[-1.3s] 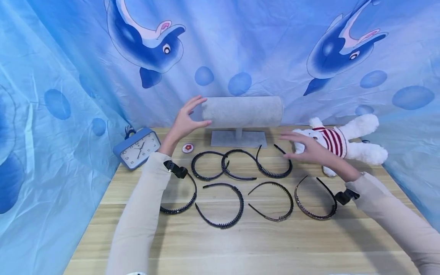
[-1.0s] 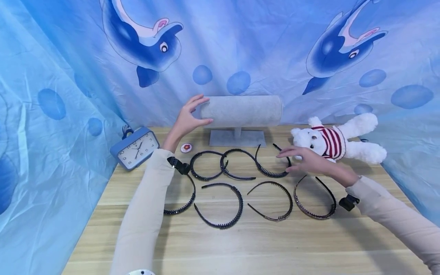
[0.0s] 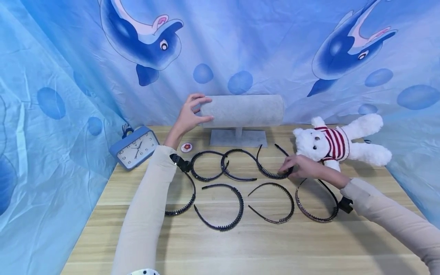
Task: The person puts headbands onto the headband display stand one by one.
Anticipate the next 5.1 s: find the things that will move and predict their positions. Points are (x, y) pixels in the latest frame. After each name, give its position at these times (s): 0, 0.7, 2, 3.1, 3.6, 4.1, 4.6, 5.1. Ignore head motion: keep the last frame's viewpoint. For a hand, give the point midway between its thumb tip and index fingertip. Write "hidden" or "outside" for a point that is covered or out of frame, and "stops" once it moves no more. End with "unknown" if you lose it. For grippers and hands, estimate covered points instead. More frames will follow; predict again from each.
black toothed headband: (274, 163) (276, 163) (292, 146) (303, 121) (301, 113) (295, 108) (286, 109) (281, 112)
right hand: (282, 176) (284, 176) (298, 138) (314, 111) (312, 104) (302, 100) (288, 102) (282, 105)

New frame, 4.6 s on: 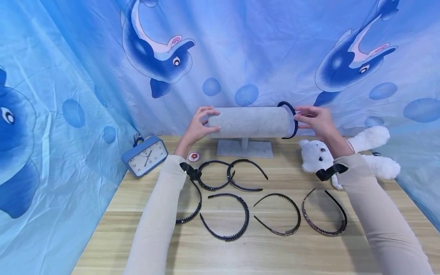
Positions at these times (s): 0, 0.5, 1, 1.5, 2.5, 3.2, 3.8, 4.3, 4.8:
black toothed headband: (290, 119) (286, 122) (285, 122) (285, 121) (277, 122) (266, 123) (264, 123) (257, 123) (242, 123)
right hand: (292, 112) (286, 115) (286, 117) (286, 114) (274, 115) (263, 114) (260, 114) (253, 113) (238, 113)

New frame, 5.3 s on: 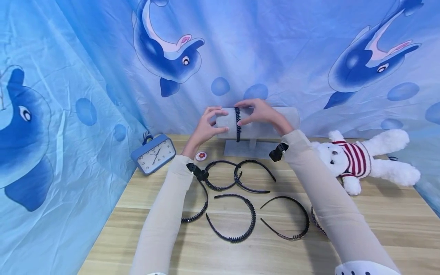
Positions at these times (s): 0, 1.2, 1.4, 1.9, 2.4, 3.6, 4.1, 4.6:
right hand: (233, 114) (225, 115) (225, 114) (224, 115) (225, 113) (240, 167) (236, 183) (238, 182)

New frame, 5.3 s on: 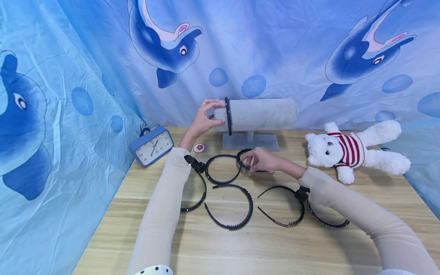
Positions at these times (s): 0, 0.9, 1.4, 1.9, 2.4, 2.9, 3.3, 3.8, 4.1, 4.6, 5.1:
black toothed headband: (254, 160) (264, 151) (271, 143) (287, 137) (307, 134) (323, 124) (321, 118) (308, 117) (303, 114) (296, 115) (294, 115)
right hand: (242, 166) (264, 151) (278, 142) (296, 133) (320, 127) (342, 118) (340, 115) (319, 115) (310, 112) (299, 115) (296, 116)

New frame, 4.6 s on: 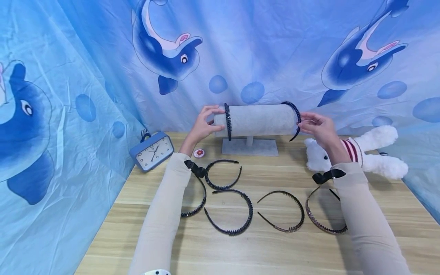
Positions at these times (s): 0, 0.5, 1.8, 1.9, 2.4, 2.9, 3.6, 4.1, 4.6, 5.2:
black toothed headband: (294, 120) (292, 120) (291, 120) (291, 120) (286, 121) (277, 121) (266, 122) (260, 122) (253, 121) (242, 122)
right hand: (297, 119) (294, 121) (291, 109) (291, 110) (286, 111) (276, 110) (265, 111) (258, 112) (251, 113) (239, 113)

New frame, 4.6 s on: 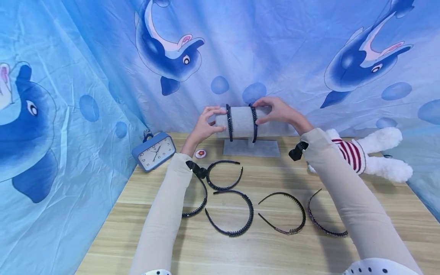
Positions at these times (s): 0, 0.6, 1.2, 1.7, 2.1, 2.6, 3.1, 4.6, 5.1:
black toothed headband: (254, 122) (244, 123) (236, 123) stops
black toothed headband: (232, 213) (232, 213) (232, 213) (232, 213) (232, 213) (232, 213) (232, 212) (234, 205) (235, 200)
right hand: (252, 114) (241, 114) (233, 115) (232, 114) (235, 125) (241, 180) (245, 209) (250, 210) (249, 202)

